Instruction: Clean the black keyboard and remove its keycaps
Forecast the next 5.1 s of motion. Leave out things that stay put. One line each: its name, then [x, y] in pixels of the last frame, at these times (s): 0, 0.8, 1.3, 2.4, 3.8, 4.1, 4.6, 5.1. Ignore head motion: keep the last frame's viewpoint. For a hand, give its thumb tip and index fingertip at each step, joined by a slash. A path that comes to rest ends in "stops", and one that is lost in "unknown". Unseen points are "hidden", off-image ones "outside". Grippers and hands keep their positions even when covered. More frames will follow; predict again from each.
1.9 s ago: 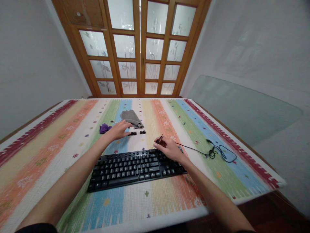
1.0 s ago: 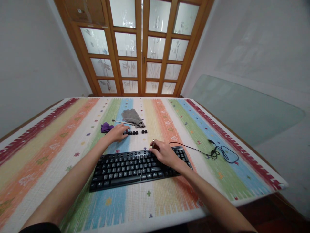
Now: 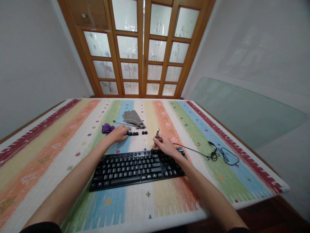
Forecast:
small metal keycap prying tool: [157, 135] [160, 135] [162, 136] [162, 137] [164, 137] stops
black keycap: hidden [153, 148] [155, 149] [153, 146] [149, 131] stops
left hand: [126, 136]/[131, 132] [147, 146]/[147, 141] [154, 151]/[153, 149] [149, 148]/[151, 147] [148, 133]/[148, 133] [147, 133]/[148, 133] [145, 134]/[146, 131] [145, 134]/[146, 132]
right hand: [153, 139]/[154, 142] [156, 138]/[156, 140] [157, 140]/[157, 142] [157, 142]/[156, 142] [159, 140]/[158, 139] stops

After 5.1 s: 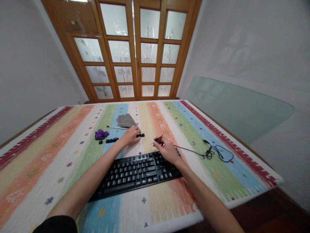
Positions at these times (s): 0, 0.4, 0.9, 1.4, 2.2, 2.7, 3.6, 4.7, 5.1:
small metal keycap prying tool: [159, 138] [160, 140] [160, 141] [152, 147] [160, 136] [162, 136] stops
black keycap: hidden hidden hidden hidden [150, 146] [150, 145] [151, 143] [149, 138] [147, 134]
left hand: [139, 137]/[141, 135] [139, 137]/[140, 136] [139, 137]/[140, 135] [139, 141]/[140, 139] [147, 151]/[148, 148] [149, 147]/[150, 148] [150, 146]/[153, 147] [149, 141]/[150, 139] [146, 137]/[148, 137]
right hand: [154, 142]/[153, 141] [154, 147]/[155, 148] [154, 148]/[154, 148] [150, 153]/[150, 153] [155, 140]/[156, 142] [157, 139]/[158, 141] stops

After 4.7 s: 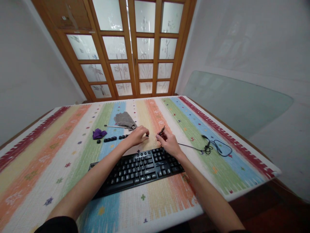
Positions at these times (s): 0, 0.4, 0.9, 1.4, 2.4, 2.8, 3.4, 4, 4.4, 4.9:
small metal keycap prying tool: [161, 131] [161, 132] [160, 133] [160, 133] [159, 133] [155, 139] [143, 158] [102, 165] [94, 159] [90, 157]
left hand: [148, 139]/[148, 137] [144, 134]/[146, 135] [145, 133]/[147, 132] [144, 134]/[147, 129] [120, 136]/[121, 135] [95, 146]/[95, 150] [94, 153]/[97, 162] [92, 156]/[94, 168] [91, 157]/[87, 170] [89, 157]/[86, 169]
right hand: [156, 136]/[157, 137] [156, 136]/[157, 137] [155, 137]/[156, 138] [155, 138]/[156, 138] [154, 138]/[155, 139] [149, 143]/[150, 143] [140, 162]/[141, 159] [99, 170]/[97, 168] [88, 168]/[90, 168] [85, 166]/[87, 166]

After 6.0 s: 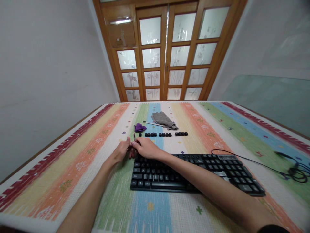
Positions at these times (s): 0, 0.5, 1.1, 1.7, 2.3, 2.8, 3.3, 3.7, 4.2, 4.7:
small metal keycap prying tool: [135, 138] [144, 129] [145, 133] [152, 133] [151, 135] [153, 135] [151, 138] [152, 139] [151, 143] [143, 147]
black keycap: hidden [140, 148] [139, 148] [139, 140] stops
left hand: [132, 138]/[134, 156] [140, 149]/[138, 146] [143, 151]/[140, 151] [139, 142]/[139, 140] [141, 138]/[140, 136] [140, 139]/[140, 137] [140, 140]/[140, 140] [139, 140]/[139, 137] [138, 141]/[139, 138] [140, 139]/[134, 149]
right hand: [132, 143]/[135, 150] [140, 133]/[140, 139] [141, 137]/[143, 141] [149, 138]/[151, 142] [148, 142]/[150, 146] [149, 142]/[151, 146] [147, 144]/[149, 148] [147, 146]/[149, 150] [145, 151]/[145, 152] [139, 154]/[141, 156]

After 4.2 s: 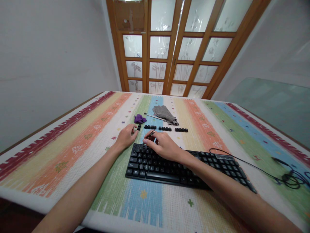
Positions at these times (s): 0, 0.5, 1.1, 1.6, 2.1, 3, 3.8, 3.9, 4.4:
small metal keycap prying tool: [150, 135] [142, 137] [140, 131] [144, 129] [150, 125] [155, 127] stops
black keycap: hidden hidden hidden hidden [142, 141] [143, 139] [139, 136] [139, 136] [139, 134]
left hand: [137, 131]/[137, 129] [139, 129]/[132, 139] [138, 129]/[131, 139] [136, 140]/[136, 141] [144, 146]/[143, 143] [144, 143]/[143, 140] [140, 139]/[140, 137] [140, 139]/[140, 136] [139, 135]/[140, 135]
right hand: [143, 142]/[143, 143] [136, 144]/[139, 146] [133, 139]/[139, 143] [139, 133]/[143, 139] [145, 130]/[145, 134] [151, 131]/[150, 135] [150, 131]/[149, 134] [150, 131]/[150, 134] [148, 134]/[147, 136]

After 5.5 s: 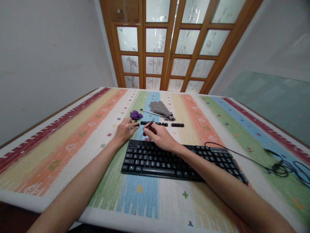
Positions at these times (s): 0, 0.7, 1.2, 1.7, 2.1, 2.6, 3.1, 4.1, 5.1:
small metal keycap prying tool: [149, 125] [147, 131] [148, 129] [148, 129] [145, 133] [148, 128] [147, 132] [147, 139] [139, 129]
left hand: [138, 126]/[138, 125] [137, 127]/[135, 122] [137, 127]/[134, 122] [136, 126]/[133, 125] [136, 127]/[134, 126] [136, 127]/[134, 126] [136, 127]/[134, 126] [137, 134]/[136, 139] [138, 136]/[138, 139]
right hand: [144, 130]/[143, 132] [142, 138]/[142, 140] [142, 135]/[144, 138] [142, 135]/[143, 138] [141, 140]/[141, 141] [142, 134]/[143, 137] [142, 139]/[142, 140] [142, 145]/[141, 144] [135, 135]/[138, 138]

